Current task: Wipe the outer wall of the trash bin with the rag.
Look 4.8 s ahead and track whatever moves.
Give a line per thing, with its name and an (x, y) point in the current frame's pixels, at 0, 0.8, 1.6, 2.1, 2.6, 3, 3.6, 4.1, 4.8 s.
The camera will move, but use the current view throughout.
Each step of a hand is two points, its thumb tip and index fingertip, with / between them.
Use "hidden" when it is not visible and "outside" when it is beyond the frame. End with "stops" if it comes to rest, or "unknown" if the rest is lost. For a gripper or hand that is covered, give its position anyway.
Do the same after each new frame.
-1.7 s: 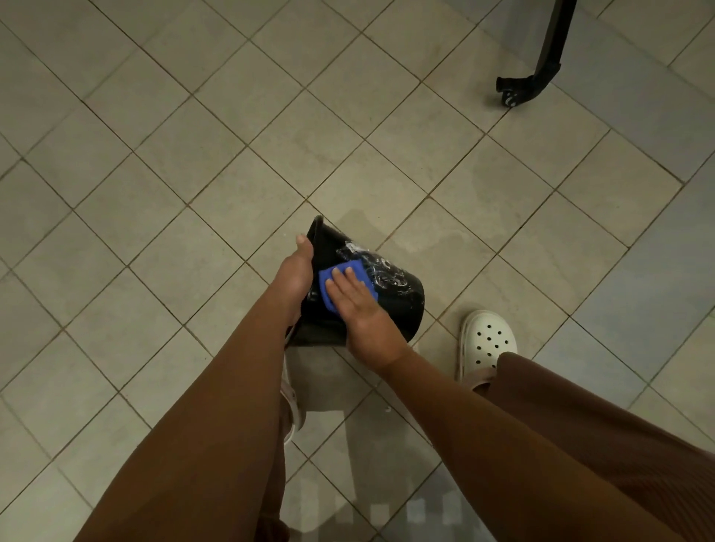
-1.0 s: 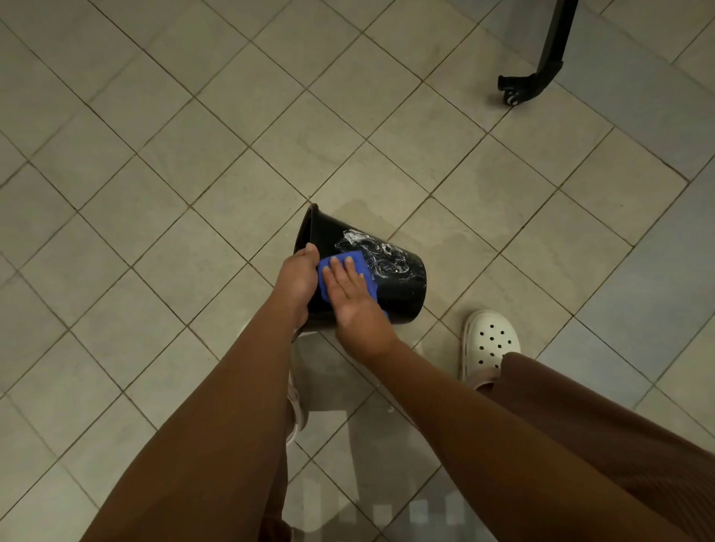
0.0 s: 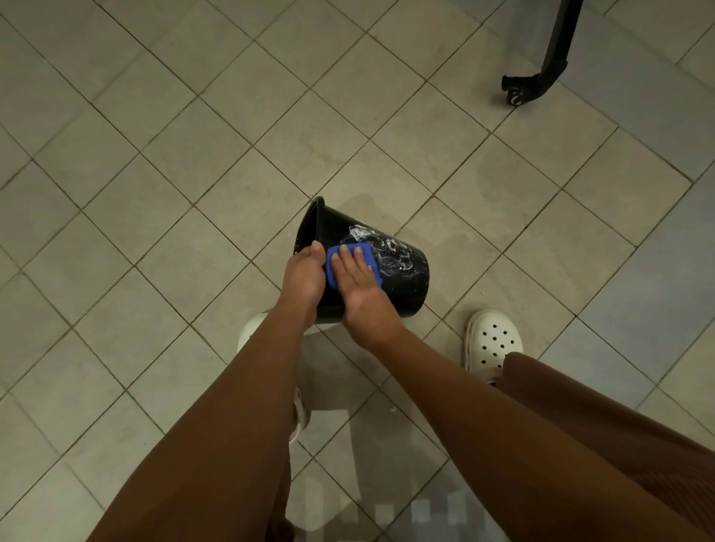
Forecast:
black plastic trash bin: (362, 268) (351, 275) stops
blue rag: (353, 267) (372, 283) (367, 285) (373, 283) (381, 276) (373, 281) (389, 284) (405, 280) (390, 279)
left hand: (317, 244)/(339, 260) (303, 246)/(324, 256) (300, 246)/(324, 259) (303, 243)/(326, 259) (310, 241)/(327, 262) (300, 244)/(321, 256) (304, 245)/(321, 251) stops
right hand: (347, 300)/(340, 248) (364, 310)/(362, 257) (362, 308)/(361, 260) (364, 317)/(367, 257) (373, 314)/(378, 251) (361, 317)/(364, 256) (386, 290)/(390, 279) (393, 314)/(406, 268) (386, 307)/(385, 260)

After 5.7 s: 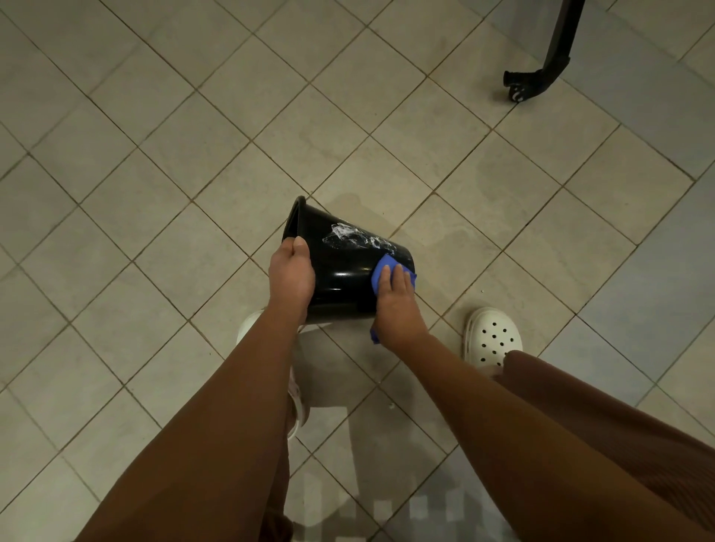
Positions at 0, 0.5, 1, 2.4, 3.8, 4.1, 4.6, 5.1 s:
blue rag: (392, 282) (386, 282) (391, 281) (397, 292) (409, 292) (404, 279) (404, 290) (409, 283)
left hand: (296, 239)/(314, 249) (292, 240)/(309, 243) (292, 242)/(310, 247) (304, 237)/(318, 251) (306, 236)/(316, 241) (306, 239)/(315, 241) (303, 224)/(325, 249) (299, 238)/(308, 234)
right hand: (381, 318)/(392, 263) (361, 325)/(386, 265) (374, 321)/(392, 261) (375, 324)/(404, 271) (386, 317)/(415, 273) (384, 316)/(405, 258) (396, 314)/(405, 276) (395, 311)/(401, 272)

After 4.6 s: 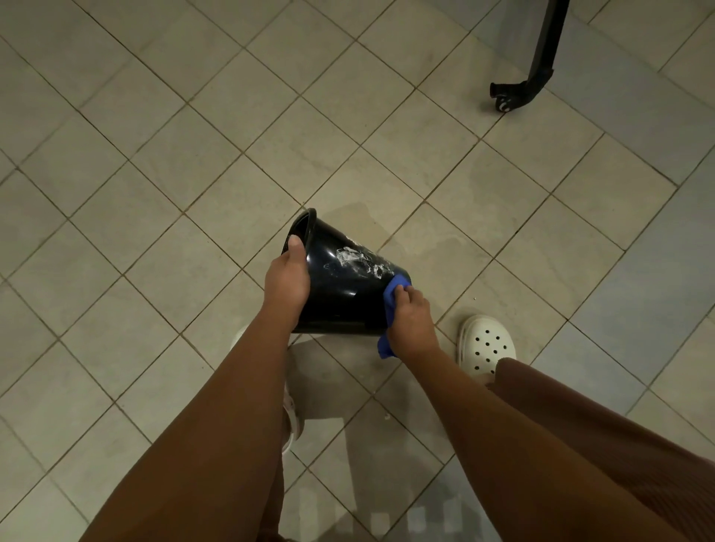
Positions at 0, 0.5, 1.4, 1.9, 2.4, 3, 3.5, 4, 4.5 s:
black plastic trash bin: (344, 283) (345, 287) (344, 292) (344, 294) (345, 295) (347, 297) (349, 298) stops
blue rag: (397, 300) (401, 293) (397, 308) (403, 299) (393, 297) (388, 288) (390, 288) (393, 293) (385, 286)
left hand: (294, 236)/(317, 261) (290, 251)/(300, 247) (293, 250)/(307, 264) (295, 252)/(310, 264) (298, 254)/(311, 265) (298, 255)/(313, 265) (301, 254)/(315, 266) (302, 250)/(317, 261) (306, 249)/(320, 261)
right hand: (389, 324)/(398, 286) (388, 322)/(393, 282) (370, 329)/(398, 289) (383, 318)/(397, 281) (371, 319)/(388, 275) (373, 328)/(383, 267) (376, 329)/(385, 268) (372, 316)/(380, 285) (378, 325)/(377, 275)

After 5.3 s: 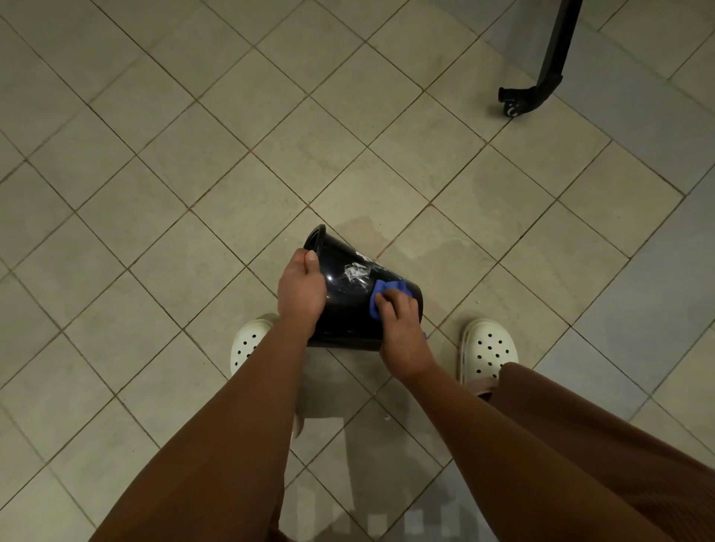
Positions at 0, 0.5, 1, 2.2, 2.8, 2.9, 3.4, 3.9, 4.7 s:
blue rag: (390, 300) (390, 296) (378, 292) (378, 288) (381, 296) (375, 292) (372, 292) (371, 291) (364, 264)
left hand: (307, 250)/(321, 263) (310, 252)/(323, 264) (307, 254)/(321, 265) (316, 254)/(331, 264) (316, 257)/(333, 262) (316, 255)/(333, 259) (320, 260)/(335, 267) (325, 262)/(339, 267) (336, 262)/(350, 273)
right hand: (385, 340)/(378, 295) (381, 338)/(377, 292) (370, 323)/(368, 281) (369, 325)/(365, 278) (367, 336)/(359, 288) (360, 330)/(351, 281) (352, 333)/(344, 282) (356, 321)/(348, 276) (353, 285)/(353, 247)

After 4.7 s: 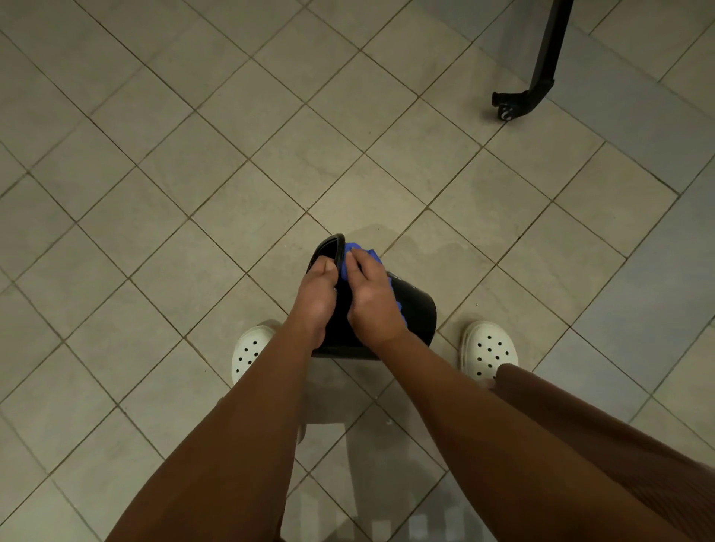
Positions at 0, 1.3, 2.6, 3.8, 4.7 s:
black plastic trash bin: (368, 306) (370, 303) (365, 294) (360, 299) (367, 290)
blue rag: (363, 268) (373, 296) (379, 278) stops
left hand: (335, 267)/(349, 277) (323, 253)/(341, 275) (322, 252)/(344, 262) (321, 250)/(340, 263) (324, 246)/(348, 262)
right hand: (352, 289)/(352, 251) (357, 335)/(353, 286) (368, 314)/(367, 261) (368, 305)/(367, 254) (365, 316)/(364, 273)

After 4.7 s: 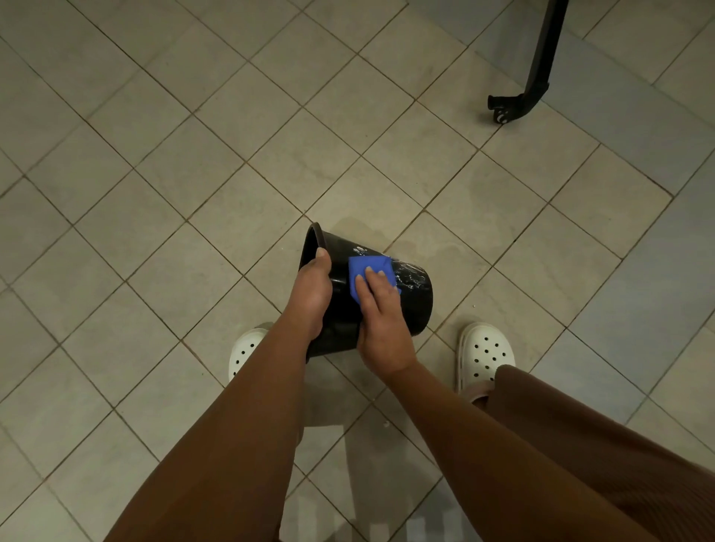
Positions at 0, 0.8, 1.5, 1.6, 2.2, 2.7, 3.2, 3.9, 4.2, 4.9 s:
black plastic trash bin: (364, 293) (359, 299) (354, 301) (355, 301) (357, 297) (344, 298) (342, 298) (343, 291) (343, 288) (349, 293)
blue rag: (372, 279) (374, 281) (369, 288) (356, 290) (348, 281) (364, 285) (373, 291) (376, 287) stops
left hand: (321, 248)/(345, 264) (311, 257)/(328, 266) (308, 251)/(326, 267) (307, 253)/(329, 266) (309, 252)/(336, 267) (300, 253)/(314, 264) (294, 251)/(312, 265) (301, 249)/(322, 271) (303, 248)/(325, 268) (303, 249)/(321, 262)
right hand: (362, 319)/(361, 276) (366, 310)/(367, 263) (360, 325)/(359, 274) (347, 330)/(339, 279) (335, 316)/(326, 265) (356, 325)/(350, 273) (368, 326)/(367, 277) (361, 324)/(370, 272) (363, 317)/(368, 262) (364, 313)/(366, 274)

